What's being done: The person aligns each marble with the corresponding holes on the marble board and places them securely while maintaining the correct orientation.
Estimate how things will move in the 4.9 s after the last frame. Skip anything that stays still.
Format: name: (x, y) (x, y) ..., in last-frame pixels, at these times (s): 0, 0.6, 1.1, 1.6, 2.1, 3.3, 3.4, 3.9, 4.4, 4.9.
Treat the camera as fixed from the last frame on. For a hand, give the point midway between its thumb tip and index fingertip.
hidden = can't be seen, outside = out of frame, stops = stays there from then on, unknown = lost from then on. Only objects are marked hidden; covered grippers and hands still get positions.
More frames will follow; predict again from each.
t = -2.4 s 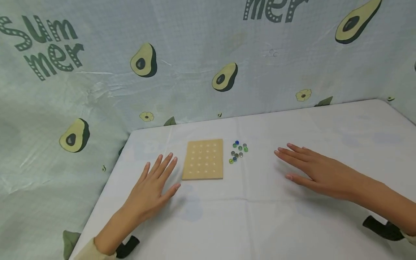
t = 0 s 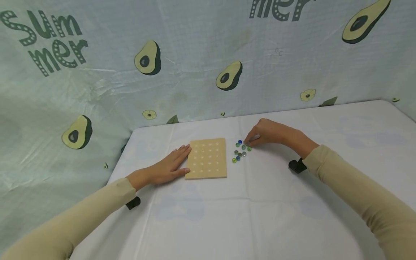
gray-green glass marble: (247, 144) (240, 140) (224, 141) (210, 142) (204, 142) (196, 143) stops
right hand: (245, 146) (238, 143) (222, 143) (208, 143) (202, 143) (192, 144) (192, 144) (191, 144) (193, 143) (215, 142)

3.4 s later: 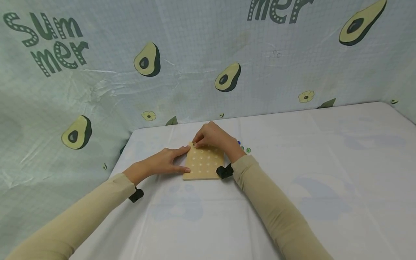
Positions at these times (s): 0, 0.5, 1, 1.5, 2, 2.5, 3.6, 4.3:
green glass marble: (248, 150) (248, 150) (248, 150) (248, 150) (248, 150) (248, 150) (248, 148) (238, 144)
right hand: (191, 145) (190, 144) (192, 144) (213, 143) (240, 147) (247, 151) (245, 150) (235, 147)

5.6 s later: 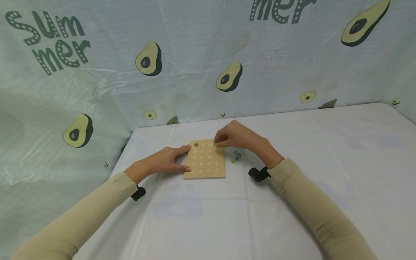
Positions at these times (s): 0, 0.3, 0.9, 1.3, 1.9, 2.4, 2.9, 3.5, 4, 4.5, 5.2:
green glass marble: (216, 144) (212, 145) (206, 144) stops
right hand: (213, 146) (209, 146) (203, 145) (201, 144) (201, 144) (202, 146) (222, 143) (243, 141) (239, 144) (237, 146) (239, 142)

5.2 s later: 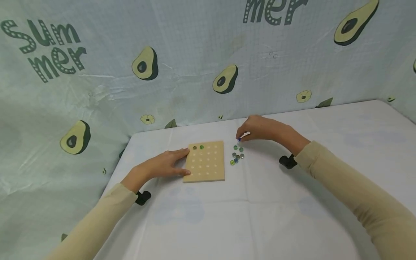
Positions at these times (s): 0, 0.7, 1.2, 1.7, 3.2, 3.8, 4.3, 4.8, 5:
blue glass marble: (239, 139) (237, 139) (232, 141) (224, 142) (210, 144) (210, 145) (209, 147) stops
right hand: (237, 143) (235, 142) (230, 143) (222, 144) (207, 146) (206, 145) stops

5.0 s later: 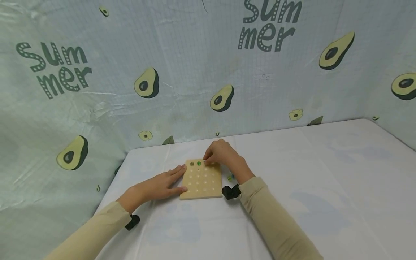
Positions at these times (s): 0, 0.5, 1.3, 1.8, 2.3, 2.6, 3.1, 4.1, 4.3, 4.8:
teal-green glass marble: (238, 164) (238, 164) (238, 164) (238, 165) (237, 165) (235, 162) (232, 162) (222, 163) (218, 163) (214, 159)
right hand: (202, 162) (215, 156) (236, 167) (235, 168) (235, 166) (234, 165) (230, 165) (220, 165) (216, 164) (213, 161)

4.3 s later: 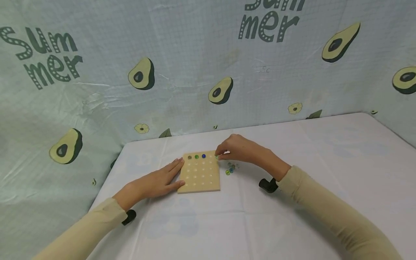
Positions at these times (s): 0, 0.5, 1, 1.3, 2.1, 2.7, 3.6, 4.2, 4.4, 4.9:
right hand: (215, 159) (211, 156) (208, 154) (208, 154) (207, 155) (208, 155) (234, 166) stops

